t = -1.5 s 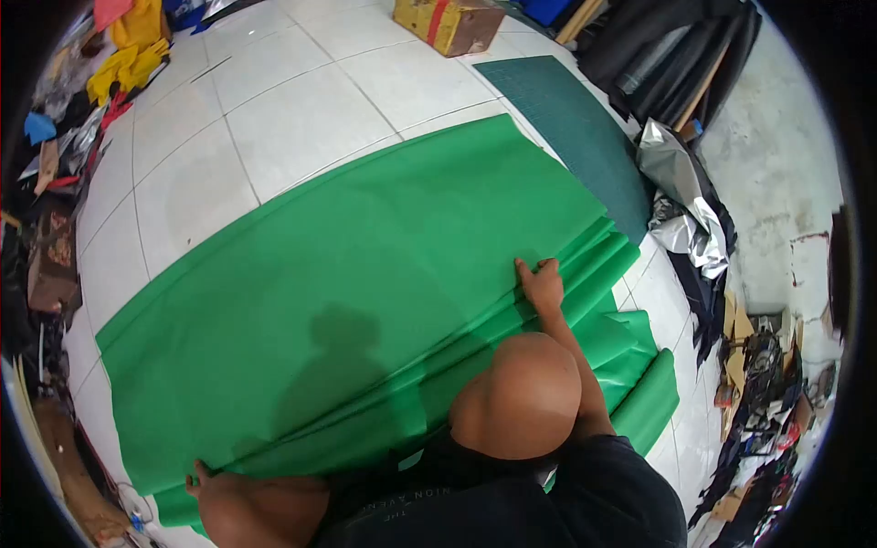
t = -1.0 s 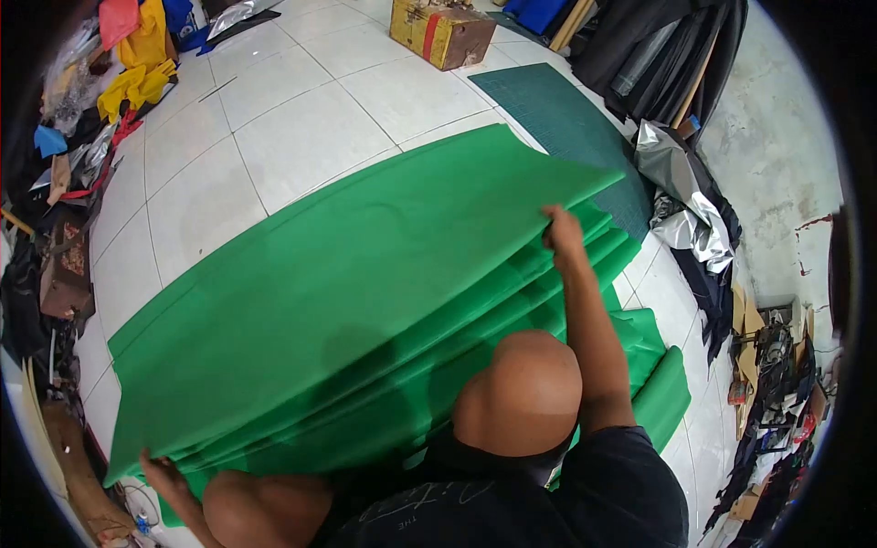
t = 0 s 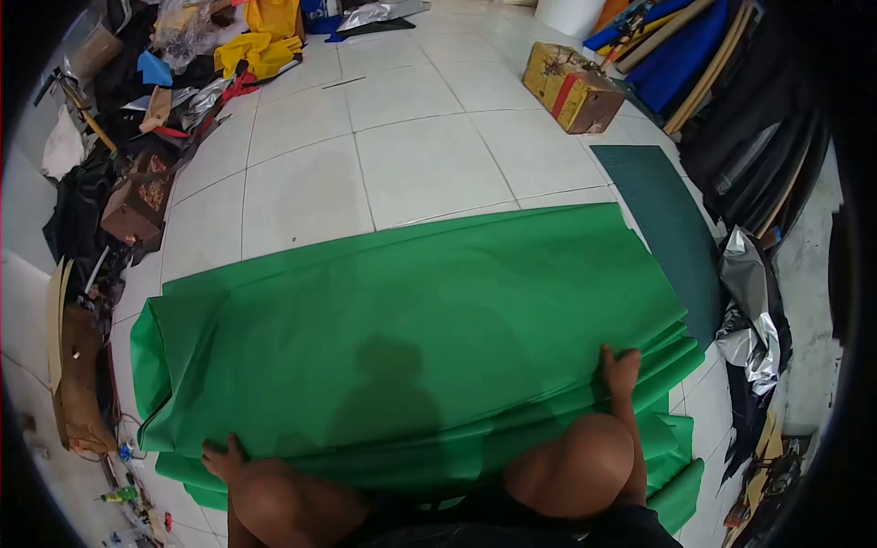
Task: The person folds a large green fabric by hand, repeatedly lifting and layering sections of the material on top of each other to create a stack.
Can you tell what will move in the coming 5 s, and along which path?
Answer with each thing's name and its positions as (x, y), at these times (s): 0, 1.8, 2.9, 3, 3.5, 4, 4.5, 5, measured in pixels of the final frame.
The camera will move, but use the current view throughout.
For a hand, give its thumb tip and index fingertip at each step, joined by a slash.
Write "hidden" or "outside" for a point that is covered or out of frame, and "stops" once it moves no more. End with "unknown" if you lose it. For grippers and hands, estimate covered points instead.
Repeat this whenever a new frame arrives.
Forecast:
large green fabric sheet: (411, 342) (432, 363) (506, 380) (478, 311) (446, 354) (386, 363) (340, 391) (396, 371)
left hand: (235, 435)/(212, 435) (221, 428)/(229, 438) (56, 374)/(61, 357) (25, 304)/(33, 288) (247, 427)/(225, 415) (223, 453)/(214, 461) (218, 445)/(204, 458) (229, 445)/(218, 457)
right hand: (604, 350)/(622, 347) (616, 336)/(613, 344) (767, 219)/(757, 211) (767, 138)/(753, 130) (591, 335)/(603, 325) (621, 344)/(631, 334) (630, 331)/(632, 342) (630, 328)/(629, 339)

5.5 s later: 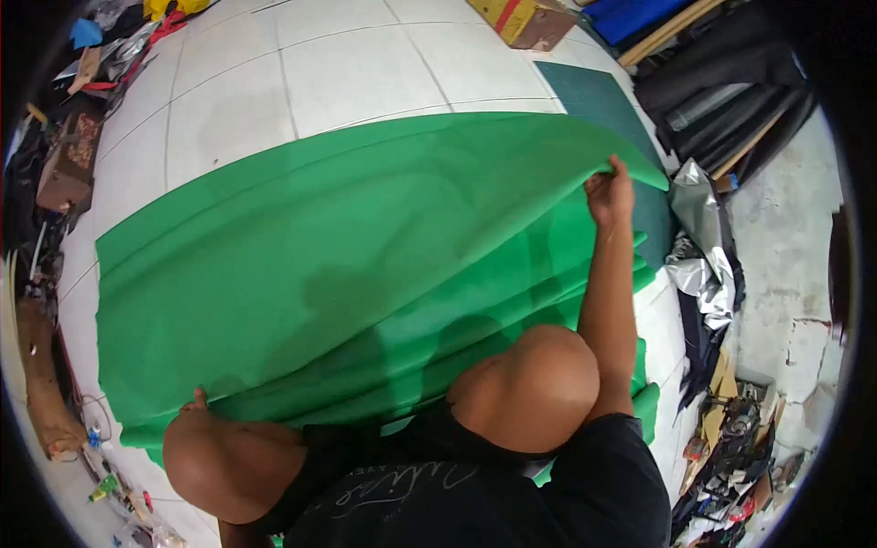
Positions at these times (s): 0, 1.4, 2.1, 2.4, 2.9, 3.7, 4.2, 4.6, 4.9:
large green fabric sheet: (370, 274) (320, 260) (334, 277) (316, 282) (293, 299) (338, 274) (323, 244) (320, 231) (297, 244)
left hand: (187, 404)/(185, 416) (134, 298)/(121, 284) (164, 412)/(158, 425) (161, 405)/(164, 419) (90, 394)/(91, 392) (176, 372)/(155, 368) (169, 411)/(151, 416) (170, 402)/(159, 419) (107, 398)/(98, 395)
right hand: (613, 158)/(602, 156) (524, 164)/(532, 150) (575, 259)/(609, 270) (581, 271)/(595, 284) (656, 196)/(651, 189) (538, 236)/(551, 222) (594, 264)/(624, 269) (580, 267)/(600, 274) (613, 232)/(620, 221)

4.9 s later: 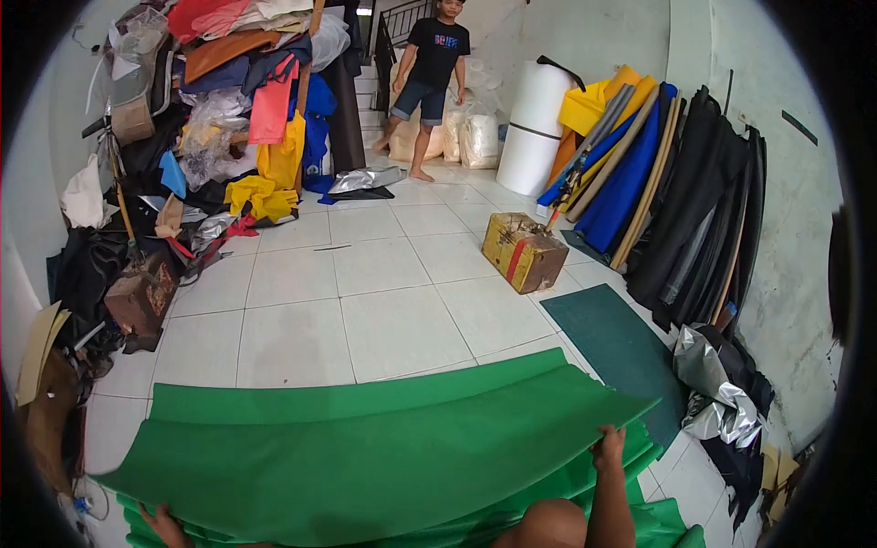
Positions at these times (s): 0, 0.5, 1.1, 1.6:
large green fabric sheet: (377, 459) (364, 387) (366, 466) (436, 465)
left hand: (159, 503)/(142, 495) (156, 299)/(149, 288) (255, 509)/(236, 487) (239, 520)/(230, 505)
right hand: (604, 429)/(610, 418) (547, 262)/(553, 249) (547, 440)/(566, 430) (577, 448)/(609, 451)

